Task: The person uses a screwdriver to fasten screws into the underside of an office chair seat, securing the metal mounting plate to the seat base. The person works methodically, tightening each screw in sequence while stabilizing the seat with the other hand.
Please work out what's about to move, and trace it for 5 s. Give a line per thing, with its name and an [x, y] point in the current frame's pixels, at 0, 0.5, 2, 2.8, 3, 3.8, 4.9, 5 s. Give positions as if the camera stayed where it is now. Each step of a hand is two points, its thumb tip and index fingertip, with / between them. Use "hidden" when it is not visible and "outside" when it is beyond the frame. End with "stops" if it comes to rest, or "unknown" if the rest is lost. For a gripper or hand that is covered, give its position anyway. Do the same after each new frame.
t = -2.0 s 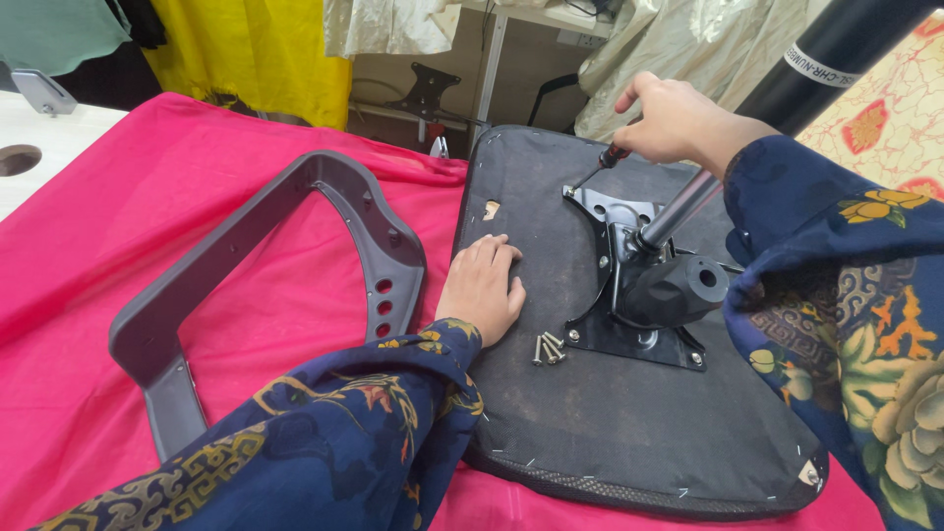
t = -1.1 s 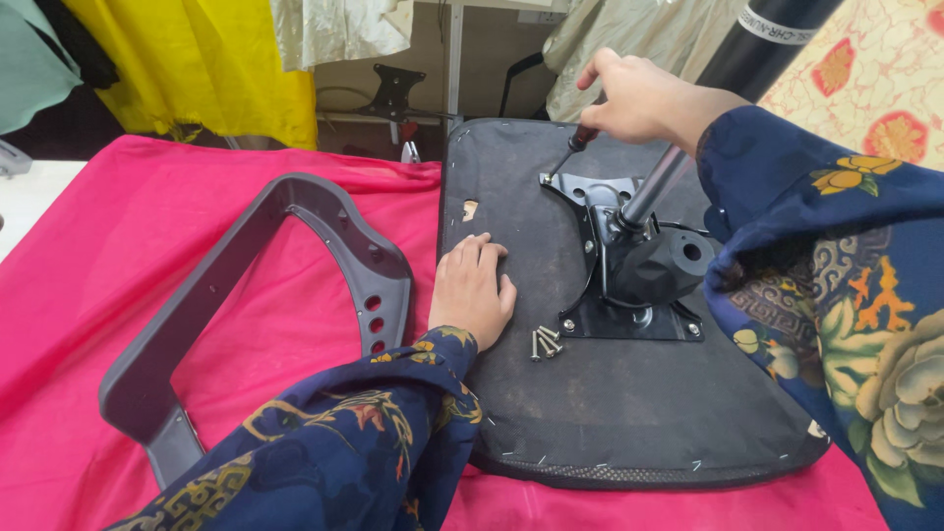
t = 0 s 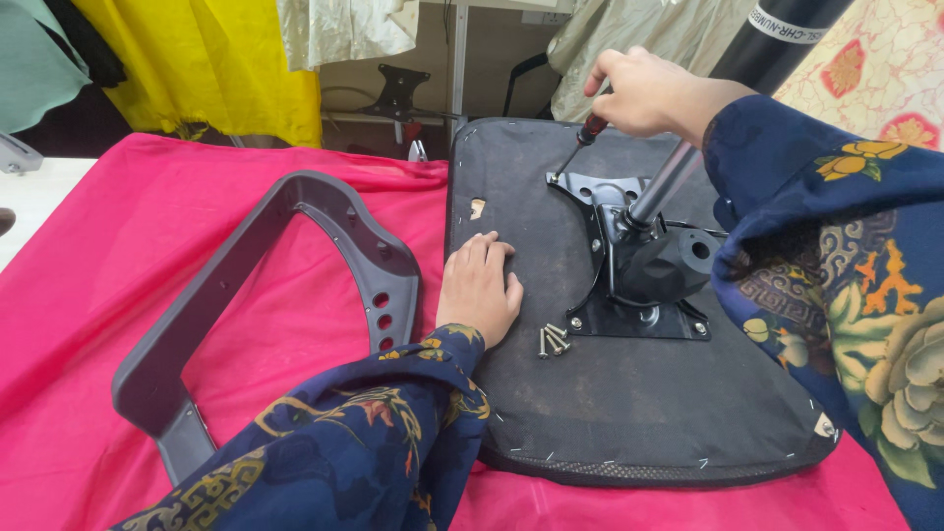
right hand: [603, 107]/[597, 92] [595, 97]/[598, 79] [595, 123]/[597, 118] [596, 116]/[597, 96] [600, 111]/[589, 93] [593, 120]/[596, 102] [597, 109]/[597, 104] [595, 108]/[599, 111]

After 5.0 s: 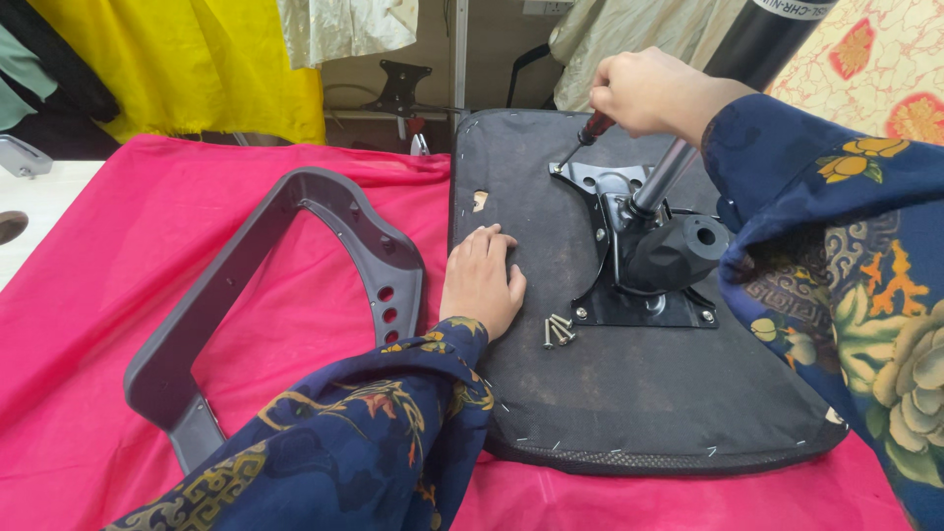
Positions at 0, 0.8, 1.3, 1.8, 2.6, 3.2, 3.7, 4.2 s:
red and black screwdriver: [594, 127] [591, 127] [593, 131] [584, 127] [590, 126] [569, 129] [582, 130] hidden
right hand: [597, 95]/[601, 99] [592, 110]/[592, 89] [593, 104]/[595, 101] [594, 107]/[583, 92] [591, 94]/[593, 89] [573, 118]/[563, 80] [593, 114]/[588, 89] [586, 157]/[595, 151]

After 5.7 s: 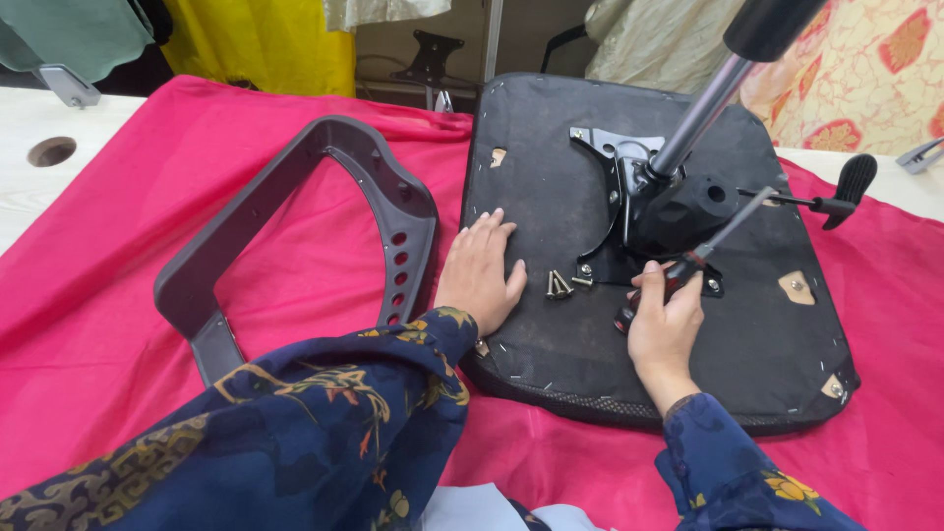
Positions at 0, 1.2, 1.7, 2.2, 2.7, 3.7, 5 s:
red and black screwdriver: [687, 265] [669, 259] [628, 246] [624, 231] [621, 239] [615, 236] [552, 92]
silver screw: hidden hidden hidden hidden [492, 166] [495, 147] [498, 147]
left hand: [521, 265]/[508, 223] [570, 294]/[556, 270] [571, 291]/[550, 280] [562, 290]/[555, 276] [486, 164]/[486, 161] [488, 143]/[487, 146] [500, 151]/[491, 149]
right hand: [650, 263]/[654, 271] [628, 273]/[636, 273] [603, 277]/[613, 289] [601, 273]/[608, 289] [598, 278]/[604, 292] [595, 278]/[599, 291] [557, 74]/[574, 34]

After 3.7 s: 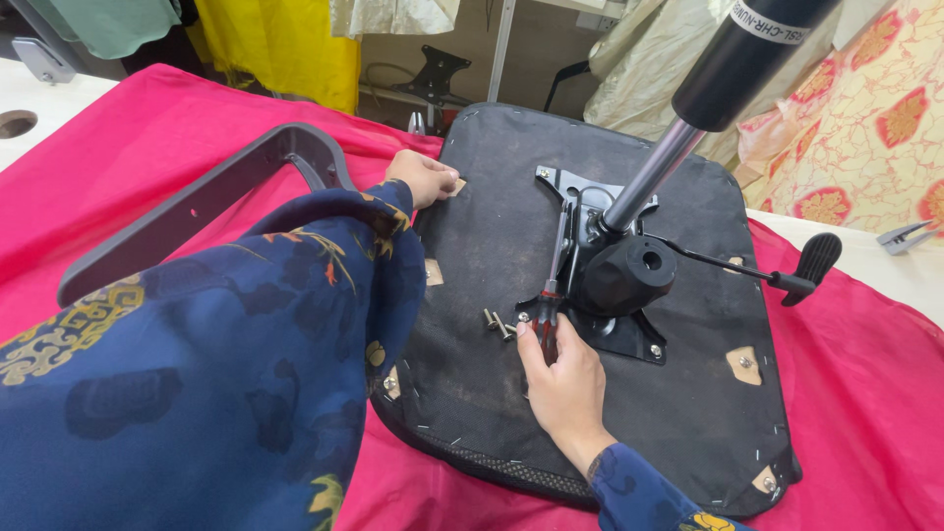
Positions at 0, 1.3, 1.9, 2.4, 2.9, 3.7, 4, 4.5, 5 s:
red and black screwdriver: [552, 286] [499, 133] [496, 126] [495, 121] [490, 113] [469, 108] stops
left hand: [453, 173]/[453, 176] [462, 183]/[456, 180] [459, 184]/[457, 177] [461, 182]/[458, 176] [461, 181]/[459, 178] [479, 226]/[445, 169] stops
right hand: [524, 327]/[530, 341] [504, 116]/[524, 79] [498, 107]/[519, 66] [498, 100]/[520, 59] [496, 69]/[507, 35] [461, 48]/[469, 44] [462, 40]/[455, 30] [463, 34]/[457, 27] [467, 44]/[464, 46]

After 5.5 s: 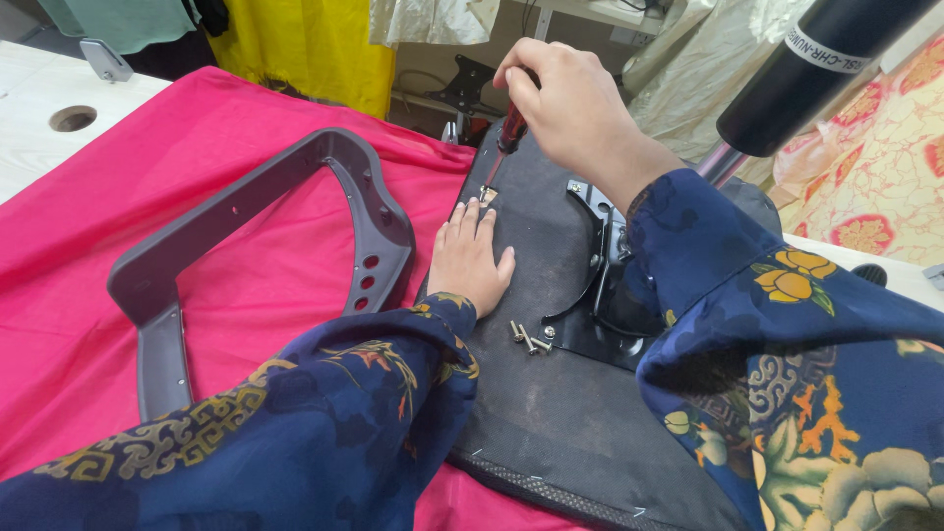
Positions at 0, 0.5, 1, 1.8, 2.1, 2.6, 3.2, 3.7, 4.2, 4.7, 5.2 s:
red and black screwdriver: [512, 128] [507, 136] [513, 135] [527, 141] [524, 139] [523, 140] [521, 141] stops
right hand: [515, 74]/[510, 81] [510, 79]/[501, 86] [516, 77]/[517, 85] [542, 109]/[539, 83] [541, 116]/[536, 84] [531, 110]/[537, 83] [535, 112]/[535, 75] [541, 110]/[540, 79] [535, 114]/[535, 81] [530, 103]/[530, 86] [532, 109]/[527, 81]

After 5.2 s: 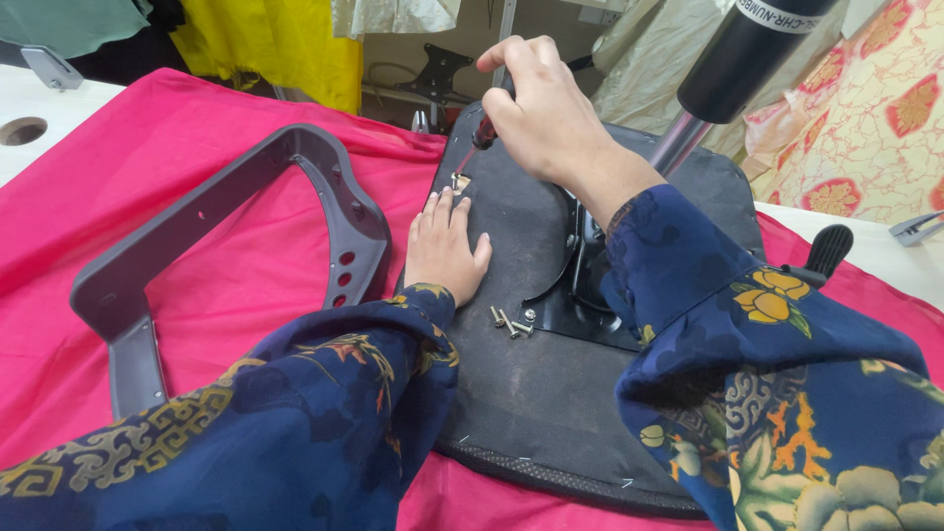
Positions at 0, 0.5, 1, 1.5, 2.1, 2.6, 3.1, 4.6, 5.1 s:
right hand: [495, 91]/[488, 62] [507, 90]/[500, 86] [503, 92]/[503, 88] [504, 94]/[500, 93] [492, 94]/[493, 88] [486, 88]/[488, 77] [494, 91]/[495, 71] [505, 99]/[502, 84] [493, 101]/[492, 81]

